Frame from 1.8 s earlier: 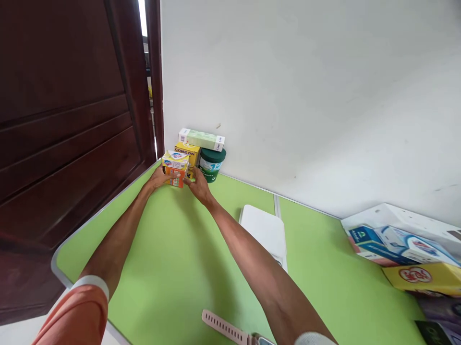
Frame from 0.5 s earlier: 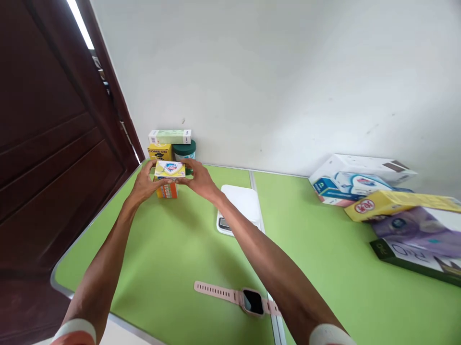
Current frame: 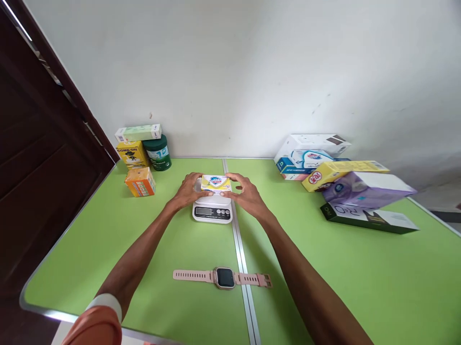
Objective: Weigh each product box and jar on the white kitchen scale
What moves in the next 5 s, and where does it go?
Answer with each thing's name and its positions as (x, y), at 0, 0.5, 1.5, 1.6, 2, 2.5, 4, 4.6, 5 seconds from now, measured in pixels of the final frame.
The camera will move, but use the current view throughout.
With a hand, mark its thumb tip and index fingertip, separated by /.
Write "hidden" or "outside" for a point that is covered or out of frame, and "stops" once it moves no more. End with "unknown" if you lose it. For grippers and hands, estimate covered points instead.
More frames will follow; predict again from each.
pink smartwatch: (225, 278) (225, 278) (223, 262) (222, 258) (228, 224) (225, 271) (274, 260) (236, 286) (218, 272)
left hand: (213, 194)/(206, 178) (213, 197)/(202, 176) (221, 274)/(217, 267) (224, 271)/(218, 264) (224, 214)/(246, 228) (196, 267)/(265, 279) (253, 254)/(283, 238) (246, 280)/(229, 293) (219, 278)/(209, 276)
right hand: (221, 193)/(222, 176) (232, 193)/(236, 180) (242, 195)/(241, 193) (242, 195)/(241, 193) (242, 195)/(241, 195) (241, 196)/(240, 195) (204, 195)/(207, 177) (209, 195)/(213, 177) (211, 195)/(215, 176)

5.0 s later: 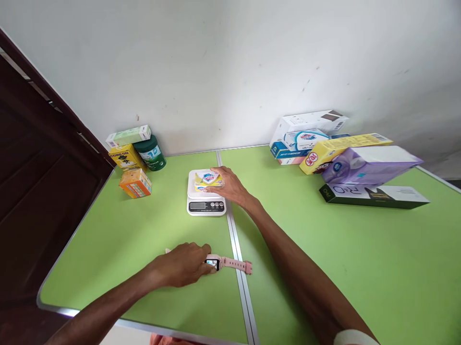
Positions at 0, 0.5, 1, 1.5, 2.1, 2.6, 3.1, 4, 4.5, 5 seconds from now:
small white and yellow soap box: (208, 179) (207, 179) (207, 178) (226, 178) (310, 181) (305, 172) (302, 175) stops
pink smartwatch: (212, 264) (209, 256) (210, 255) (210, 255) (210, 255) (210, 255) (210, 255) (219, 256) (209, 253) (209, 253)
left hand: (212, 269)/(204, 268) (205, 255)/(200, 259) (201, 191)/(195, 168) (217, 189)/(213, 175) (291, 187)/(305, 172) (277, 192)/(278, 175) (213, 243)/(212, 231) (222, 269)/(220, 257) (159, 209)/(149, 193) (142, 185)/(130, 178)
right hand: (204, 190)/(207, 171) (206, 189)/(208, 171) (210, 191)/(215, 167) (224, 192)/(227, 171) (307, 199)/(313, 183) (307, 190)/(301, 177) (218, 229)/(210, 228) (157, 189)/(157, 188) (139, 193)/(142, 178) (139, 198)/(142, 182)

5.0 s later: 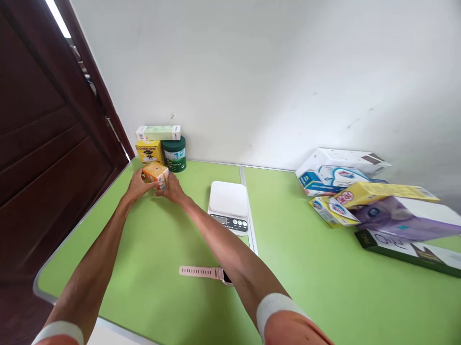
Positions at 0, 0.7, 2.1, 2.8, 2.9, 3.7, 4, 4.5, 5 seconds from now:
orange carton: (156, 176) (161, 192) (235, 186) (235, 186) (235, 186) (231, 181) (266, 182) (395, 259) (457, 272)
left hand: (162, 182)/(148, 172) (164, 204)/(158, 187) (198, 181)/(200, 184) (201, 183)/(202, 187) (201, 183)/(202, 187) (235, 194)/(224, 176) (269, 198)/(260, 177) (394, 277)/(386, 243) (446, 288)/(449, 253)
right hand: (153, 194)/(159, 178) (165, 204)/(168, 187) (264, 192)/(252, 188) (270, 192)/(253, 194) (269, 192)/(252, 194) (230, 194)/(237, 176) (270, 197)/(276, 176) (435, 283)/(430, 250) outside

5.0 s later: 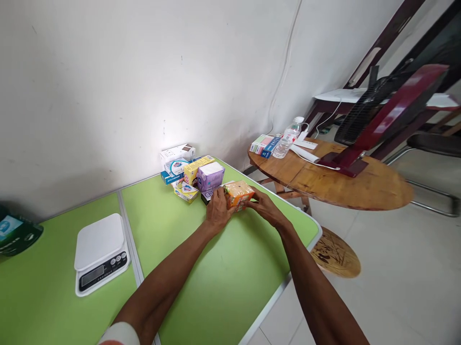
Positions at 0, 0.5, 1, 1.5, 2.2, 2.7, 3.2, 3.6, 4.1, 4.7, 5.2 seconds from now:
long pale green box: outside outside outside outside outside (105, 235) (104, 235) (102, 235) (102, 235) (102, 233) (134, 211)
left hand: (235, 208)/(227, 190) (218, 237)/(211, 209) (45, 261)/(38, 250) outside outside (69, 234)/(79, 234) (49, 256)/(72, 242) (47, 256)/(72, 244) (55, 254)/(73, 242) (84, 253)/(72, 239) (112, 234)/(102, 219)
right hand: (239, 201)/(236, 188) (239, 210)/(245, 210) (33, 262)/(51, 249) outside/(2, 191) outside/(5, 191) (108, 239)/(120, 214) (133, 217)/(135, 211) (134, 218)/(132, 219) (131, 219)/(130, 220) (120, 229)/(124, 216) (155, 206)/(155, 198)

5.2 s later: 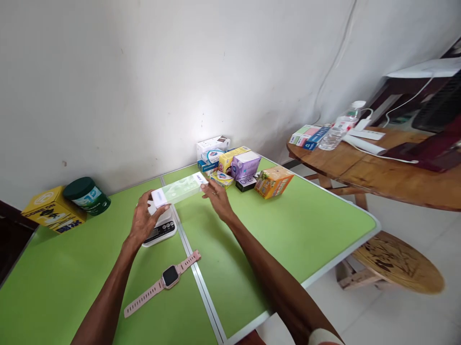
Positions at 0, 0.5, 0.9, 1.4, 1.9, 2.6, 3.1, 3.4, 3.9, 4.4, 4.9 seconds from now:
long pale green box: (179, 190) (239, 141) (235, 148) stops
dark green lidded jar: (87, 196) (87, 196) (87, 196) (87, 196) (87, 196) (95, 205) (92, 237) (108, 206) (151, 196) stops
left hand: (167, 203)/(157, 193) (231, 151)/(219, 147) (229, 156)/(217, 151) (229, 170)/(217, 154) (72, 226)/(45, 225) (111, 210)/(84, 206) (111, 241)/(85, 240) (130, 218)/(100, 209) (164, 206)/(144, 197) (129, 217)/(121, 209) (121, 220)/(125, 214)
right hand: (201, 184)/(198, 180) (257, 132)/(259, 141) (250, 144)/(249, 147) (237, 146)/(237, 141) (117, 220)/(109, 216) (86, 214)/(89, 190) unknown

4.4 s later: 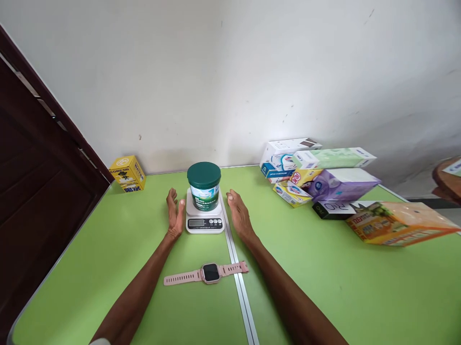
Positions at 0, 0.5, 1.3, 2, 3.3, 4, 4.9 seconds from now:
dark green lidded jar: (205, 186) (205, 186) (205, 186) (201, 184) (357, 226) (369, 220) hidden
left hand: (182, 197)/(174, 187) (173, 197)/(174, 192) (177, 198)/(178, 193) (209, 202)/(191, 180) (356, 258)/(332, 218) (355, 247)/(335, 212) (142, 189)/(127, 181)
right hand: (228, 195)/(225, 190) (231, 196)/(222, 195) (230, 196)/(221, 197) (199, 201)/(216, 173) (344, 241)/(358, 222) (375, 243)/(371, 239) (163, 195)/(164, 188)

